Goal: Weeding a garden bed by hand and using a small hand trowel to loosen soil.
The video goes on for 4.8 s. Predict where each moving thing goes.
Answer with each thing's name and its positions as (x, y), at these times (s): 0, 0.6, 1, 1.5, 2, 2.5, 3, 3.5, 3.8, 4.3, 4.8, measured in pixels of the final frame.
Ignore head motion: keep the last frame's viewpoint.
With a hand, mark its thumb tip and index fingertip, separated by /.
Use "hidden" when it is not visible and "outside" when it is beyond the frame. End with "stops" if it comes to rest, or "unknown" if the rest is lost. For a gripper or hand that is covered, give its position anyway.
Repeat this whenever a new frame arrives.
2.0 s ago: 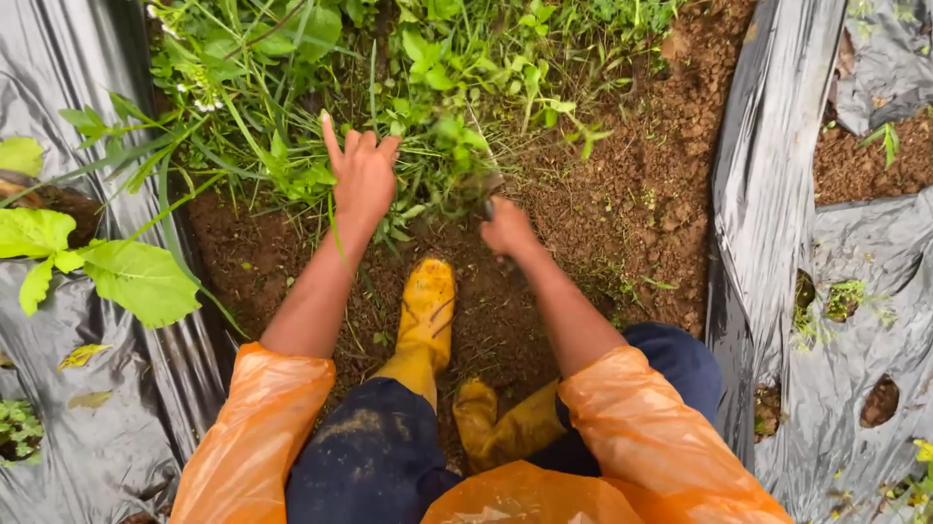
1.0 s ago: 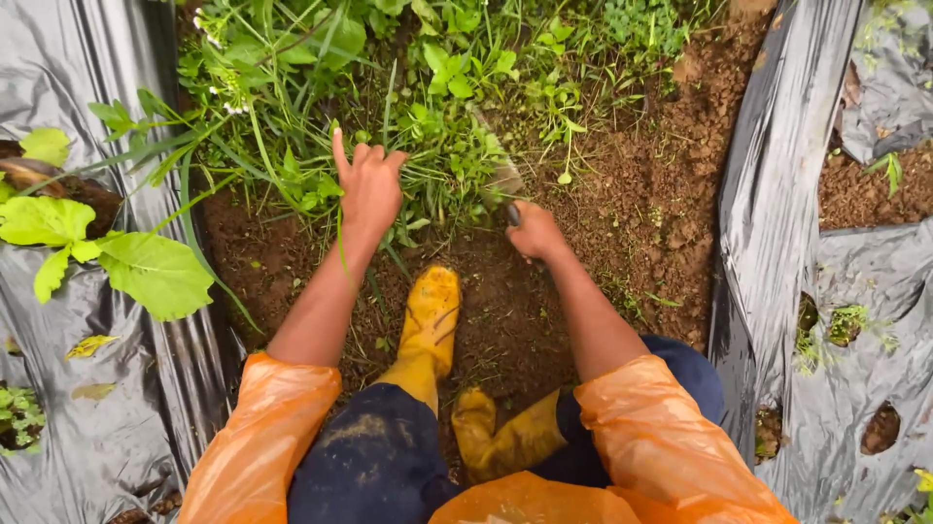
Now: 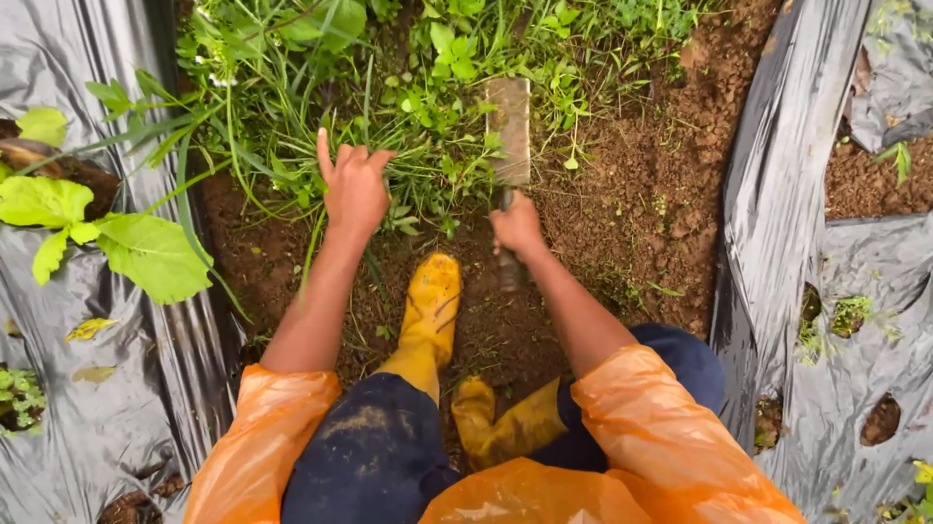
flat-bladed trowel with dark handle: (509, 153) (494, 162) (476, 181) (464, 169) (560, 152) (550, 151) (580, 151) (504, 160) (604, 126) (604, 127) (689, 90)
bunch of green weeds: (388, 164) (378, 177) (375, 175) (345, 181) (350, 184) (364, 179) stops
left hand: (373, 164)/(391, 159) (358, 189)/(369, 170) (351, 188)/(361, 171) (305, 207)/(313, 180) (327, 219)/(324, 187) (338, 211)/(332, 180) (334, 209)/(330, 175) (335, 205)/(331, 173) stops
right hand: (499, 216)/(495, 214) (481, 239)/(485, 227) (478, 248)/(479, 242) (467, 237)/(469, 230) (543, 205)/(540, 206) (533, 202)/(528, 214) (546, 191)/(532, 202) (494, 208)/(488, 232) (571, 168)/(569, 172) (576, 159)/(550, 175) (636, 124)/(614, 134)

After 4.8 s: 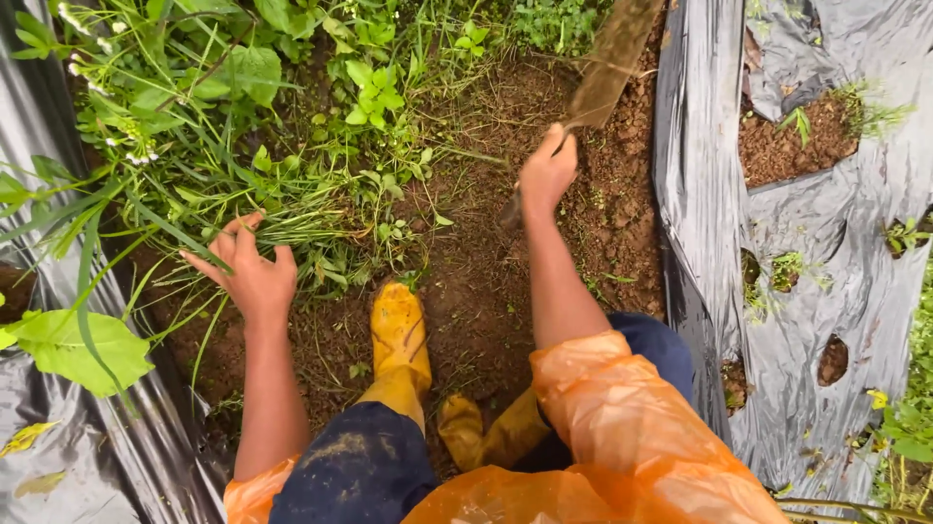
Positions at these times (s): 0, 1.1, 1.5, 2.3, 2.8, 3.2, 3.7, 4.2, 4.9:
flat-bladed trowel with dark handle: (599, 90) (552, 98) (531, 106) (500, 118) (493, 127) (472, 130) (462, 146) (422, 172) (406, 162)
left hand: (274, 250)/(262, 221) (272, 249)/(259, 221) (274, 244)/(259, 214) (269, 247)/(253, 218) (270, 249)/(255, 220) (271, 255)/(257, 224) (274, 258)/(259, 228) (284, 258)/(271, 229) (290, 261)/(277, 237)
right hand: (557, 129)/(539, 140) (515, 134)/(521, 146) (516, 136)/(500, 160) (488, 158)/(477, 180) (481, 161)/(467, 184) (464, 167)/(453, 191) (456, 182)/(447, 207) (428, 216)/(428, 240) (407, 191)/(412, 216)

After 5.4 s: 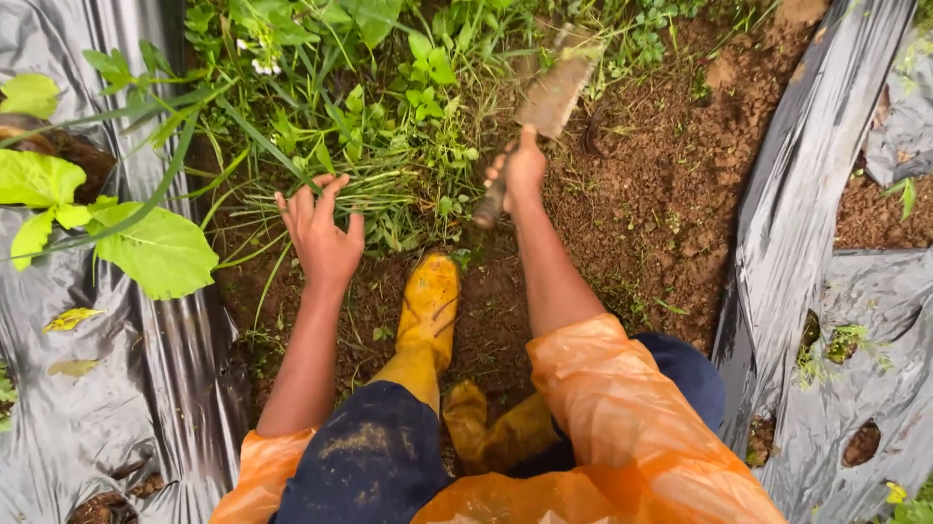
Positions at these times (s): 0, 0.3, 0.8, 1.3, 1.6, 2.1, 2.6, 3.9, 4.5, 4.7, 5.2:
flat-bladed trowel with dark handle: (548, 108) (550, 101) (501, 112) (491, 136) (478, 147) (455, 165) (533, 103) (478, 119) (505, 102) (479, 113) (493, 88)
left hand: (351, 208)/(345, 180) (349, 206)/(341, 177) (350, 211)/(340, 179) (347, 210)/(325, 172) (333, 217)/(326, 177) (378, 222)/(372, 189) (371, 231)/(359, 197) (354, 229)/(342, 208) stops
right hand: (532, 127)/(508, 147) (534, 129)/(508, 151) (491, 140)/(489, 170) (477, 166)/(470, 196) (423, 231)/(429, 252) (455, 219)/(469, 213) (522, 138)/(507, 155) (480, 180)/(477, 187) (498, 168)/(494, 171) (506, 174)/(505, 175) (485, 154)/(480, 161)

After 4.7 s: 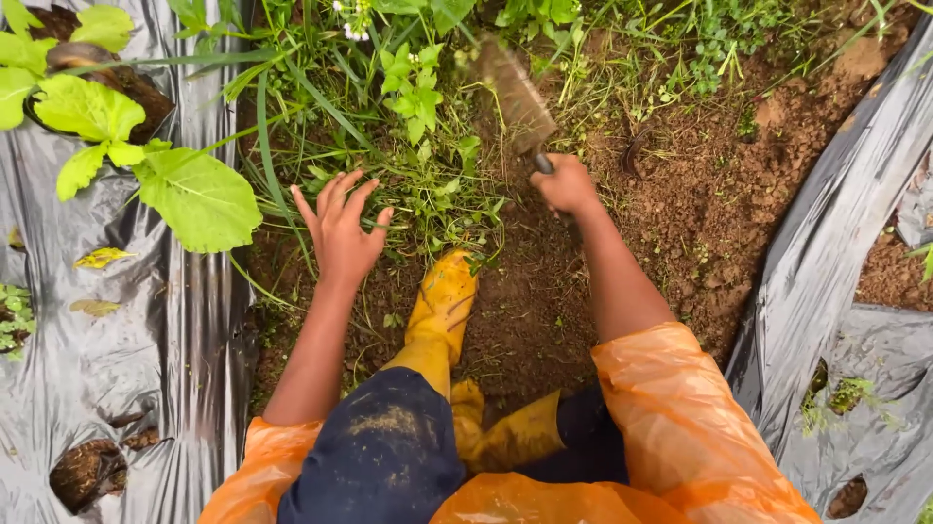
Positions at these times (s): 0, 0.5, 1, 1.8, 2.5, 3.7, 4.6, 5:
flat-bladed trowel with dark handle: (523, 114) (542, 91) (523, 110) (497, 132) (510, 171) (532, 149) (517, 163) (522, 158)
bunch of green weeds: (411, 182) (411, 182) (411, 182) (411, 182) (404, 169) (382, 203) (393, 205) (400, 203)
left hand: (388, 208)/(376, 184) (386, 208)/(373, 184) (381, 209)/(369, 185) (395, 207)/(372, 170) (428, 243)/(433, 160) (345, 220)/(348, 218) (353, 228)/(358, 158) (357, 208)/(367, 179)
right hand: (540, 177)/(538, 178) (523, 155)/(517, 161) (528, 179)/(531, 179) (497, 203)/(495, 205) (518, 237)/(521, 236) (538, 222)/(540, 226) (535, 239)/(539, 236) (554, 227)/(556, 221)

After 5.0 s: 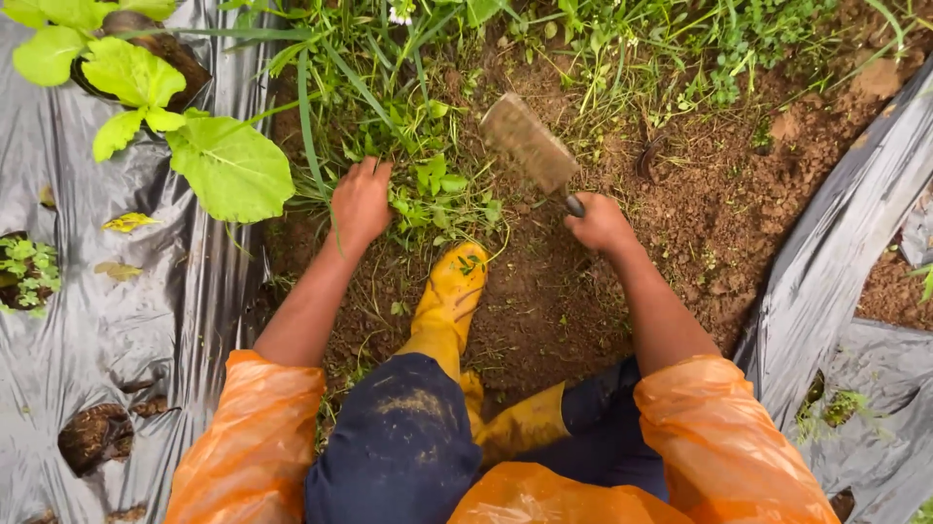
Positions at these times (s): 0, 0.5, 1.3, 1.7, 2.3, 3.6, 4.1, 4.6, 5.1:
flat-bladed trowel with dark handle: (541, 157) (542, 194) (537, 102) (510, 109) (486, 143) (448, 137) (445, 121) (510, 104) (511, 97)
bunch of green weeds: (418, 194) (427, 197) (433, 200) (437, 202) (437, 201) (417, 213) (420, 198) (435, 187) (438, 183)
left hand: (376, 195)/(389, 167) (385, 206)/(391, 188) (391, 224)/(398, 198) (392, 228)/(397, 201) (397, 234)/(406, 210) (367, 255)/(389, 232) (373, 222)/(395, 192) (412, 208)/(385, 109) (417, 207)/(406, 145)
right hand: (568, 227)/(570, 222) (581, 238)/(582, 238) (535, 173)/(536, 179) (520, 188)/(523, 180) (521, 206)/(515, 199) (497, 191)/(494, 190) (484, 190)/(483, 190) (538, 174)/(540, 175) (536, 171)/(537, 171)

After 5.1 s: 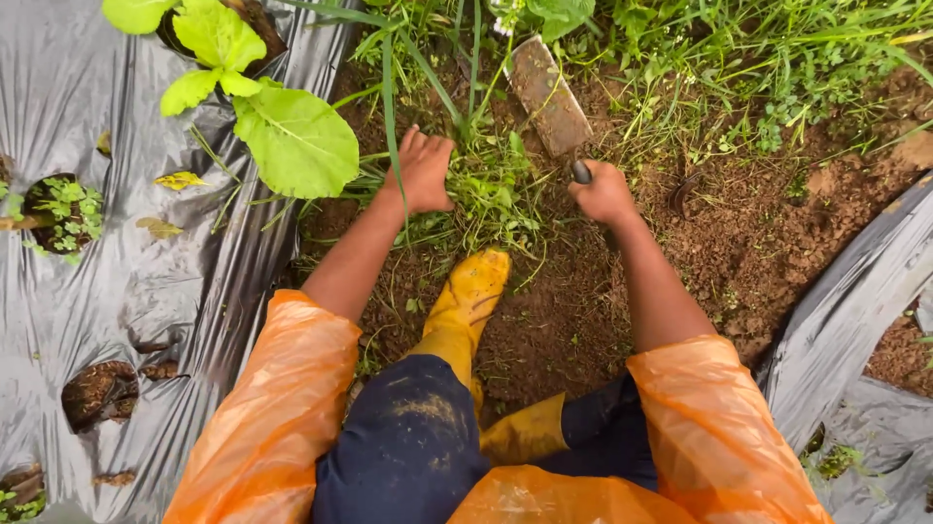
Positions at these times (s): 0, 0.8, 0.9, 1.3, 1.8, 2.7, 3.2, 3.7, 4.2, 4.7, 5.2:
flat-bladed trowel with dark handle: (558, 116) (535, 136) (540, 134) (518, 178) (533, 190) (502, 268) (549, 152) (486, 189) (493, 228) (513, 268) (449, 255)
bunch of green weeds: (475, 189) (449, 252) (449, 251) (463, 241) (460, 242) (466, 247) (463, 240) (464, 243) (467, 246) (476, 267) (435, 290)
left hand: (452, 210)/(451, 148) (412, 268)/(427, 250) (412, 267)/(429, 248) (420, 249)/(443, 240) (428, 244)/(436, 241) (421, 266)/(449, 242) (420, 259)/(446, 234) (414, 257)/(450, 218) (424, 260)/(456, 196) (427, 284)/(477, 232) (393, 326)/(412, 265)
right hand: (572, 192)/(572, 193) (562, 210)/(564, 204) (561, 214)/(563, 207) (562, 224)/(559, 224) (563, 248)/(561, 247) (506, 308)/(508, 298) (562, 225)/(560, 224) (527, 252)/(521, 237) (517, 273)/(515, 268) (544, 301)/(550, 310) (513, 294)/(520, 299)

